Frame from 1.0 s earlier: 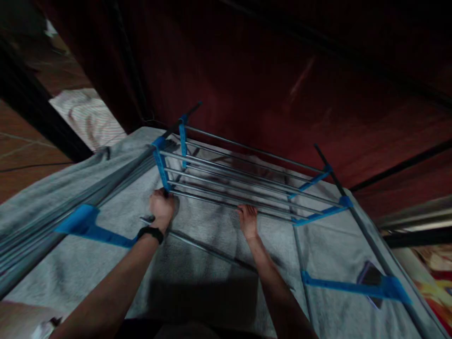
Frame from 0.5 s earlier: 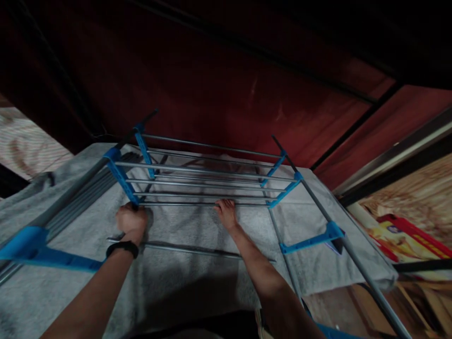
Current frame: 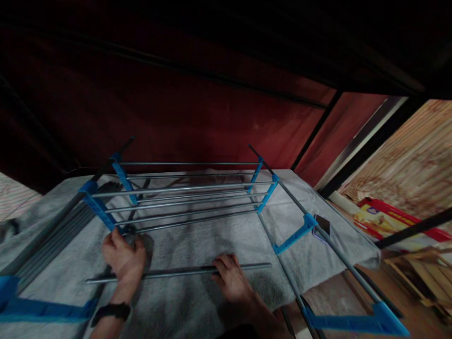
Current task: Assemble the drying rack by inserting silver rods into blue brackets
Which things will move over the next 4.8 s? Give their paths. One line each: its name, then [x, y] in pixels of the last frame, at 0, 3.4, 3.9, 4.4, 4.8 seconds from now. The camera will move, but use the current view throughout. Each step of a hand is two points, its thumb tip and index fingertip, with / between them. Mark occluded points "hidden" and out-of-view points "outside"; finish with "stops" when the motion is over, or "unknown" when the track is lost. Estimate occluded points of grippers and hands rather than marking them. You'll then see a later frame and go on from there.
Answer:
silver metal rod: [186, 271] [193, 264] [192, 268] [207, 264] [207, 268]
left hand: [140, 237]/[117, 228] [148, 239]/[143, 226] [181, 273]/[193, 265] [198, 274]/[202, 272] [200, 277]/[206, 272]
right hand: [213, 276]/[209, 265] [241, 226]/[243, 217] unknown

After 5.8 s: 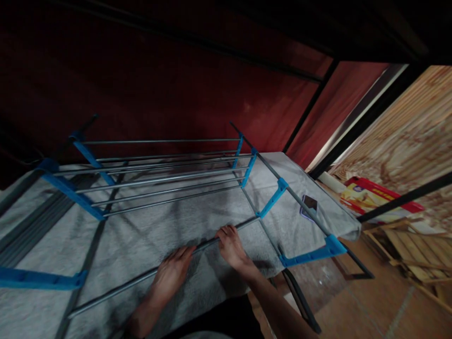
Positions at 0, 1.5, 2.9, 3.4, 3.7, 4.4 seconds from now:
left hand: [189, 256]/[197, 249] [189, 253]/[197, 247] [84, 293]/[86, 285] [81, 295]/[87, 284] [80, 298]/[89, 285] [83, 294]/[88, 287]
right hand: [224, 241]/[214, 241] [222, 238]/[215, 238] [210, 245]/[206, 241] stops

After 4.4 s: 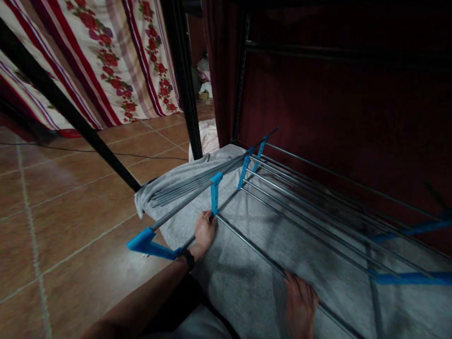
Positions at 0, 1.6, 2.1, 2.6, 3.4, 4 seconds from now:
drying rack frame with blue brackets: [298, 217] [294, 206] stops
right hand: [286, 285]/[285, 275] outside outside outside outside outside

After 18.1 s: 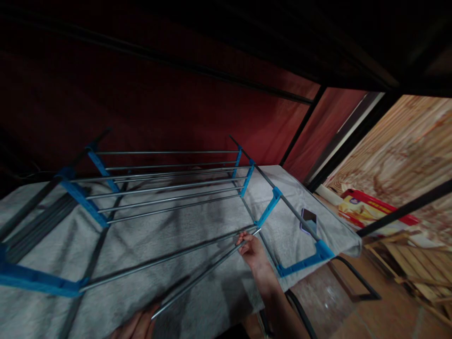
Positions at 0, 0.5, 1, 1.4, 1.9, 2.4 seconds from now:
silver metal rod: [191, 284] [190, 273] [192, 264] [194, 256] [188, 254] [189, 248]
right hand: [243, 239]/[246, 234] [245, 228]/[248, 224] [245, 226]/[248, 222] [236, 241]/[232, 241] [230, 240]/[229, 236] [229, 238]/[229, 234]

